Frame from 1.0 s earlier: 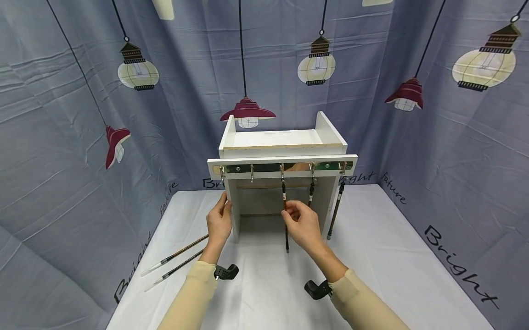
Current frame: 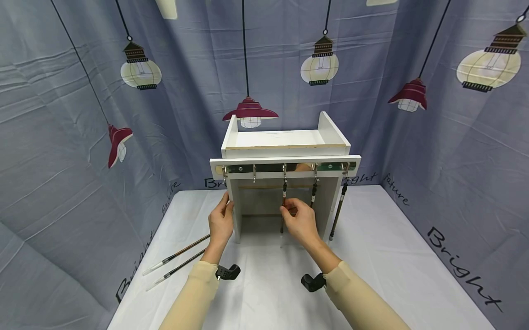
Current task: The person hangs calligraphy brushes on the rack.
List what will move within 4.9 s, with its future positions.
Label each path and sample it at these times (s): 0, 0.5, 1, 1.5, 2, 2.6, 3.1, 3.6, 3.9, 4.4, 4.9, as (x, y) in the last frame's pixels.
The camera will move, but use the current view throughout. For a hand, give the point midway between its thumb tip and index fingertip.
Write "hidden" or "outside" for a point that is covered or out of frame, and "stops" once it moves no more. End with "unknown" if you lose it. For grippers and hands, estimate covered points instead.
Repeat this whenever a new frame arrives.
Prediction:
left hand: (236, 196) (236, 196) (237, 196) (236, 197) (236, 196) (236, 196) (236, 196) (235, 198) (230, 208) (222, 223) (216, 234)
right hand: (288, 206) (299, 207) (329, 206) (359, 198) (352, 192) (341, 192) (339, 195) stops

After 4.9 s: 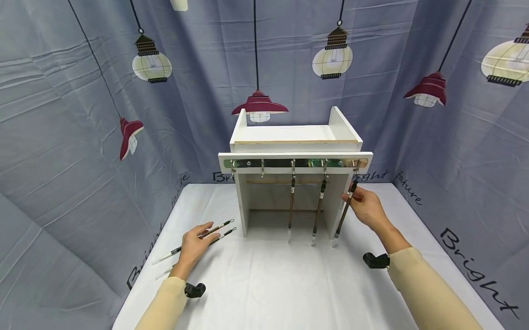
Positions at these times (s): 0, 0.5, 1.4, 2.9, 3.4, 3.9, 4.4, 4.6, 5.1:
brown calligraphy brush: (198, 252) (198, 252) (199, 252) (201, 241) (208, 239) (221, 235) (236, 232) (241, 231) (244, 228)
left hand: (223, 228) (221, 236) (221, 242) (220, 226) (226, 226) (238, 221) (251, 215) (255, 213) (258, 210)

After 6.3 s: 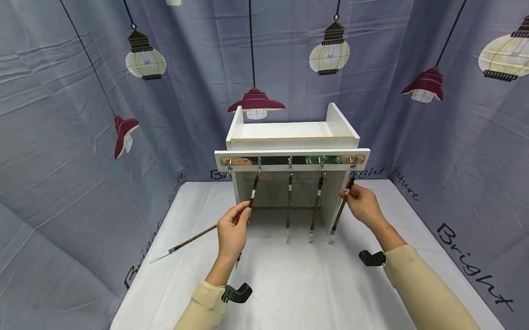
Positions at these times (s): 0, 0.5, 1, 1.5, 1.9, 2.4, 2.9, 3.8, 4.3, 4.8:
brown calligraphy brush: (246, 223) (248, 222) (252, 220) (261, 213) (263, 206) stops
left hand: (258, 205) (260, 204) (264, 206) (268, 204) (270, 200) (268, 198) (243, 208) (208, 225) (210, 228) (211, 230)

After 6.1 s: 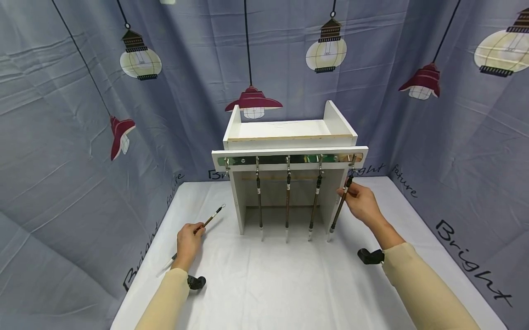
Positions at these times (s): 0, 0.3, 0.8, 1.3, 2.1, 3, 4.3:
brown calligraphy brush: (191, 239) (191, 238) (192, 234) (192, 232) (199, 230) (204, 228) (221, 226)
left hand: (210, 226) (210, 223) (211, 220) (211, 217) (214, 211) (215, 208) (230, 208)

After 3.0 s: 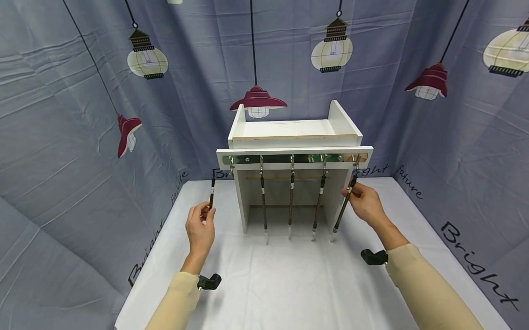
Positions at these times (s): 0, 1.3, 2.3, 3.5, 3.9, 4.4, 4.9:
brown calligraphy brush: (207, 225) (224, 224) (228, 221) (236, 212) stops
left hand: (219, 206) (234, 207) (238, 209) (244, 204) (245, 203) (244, 203) (238, 204)

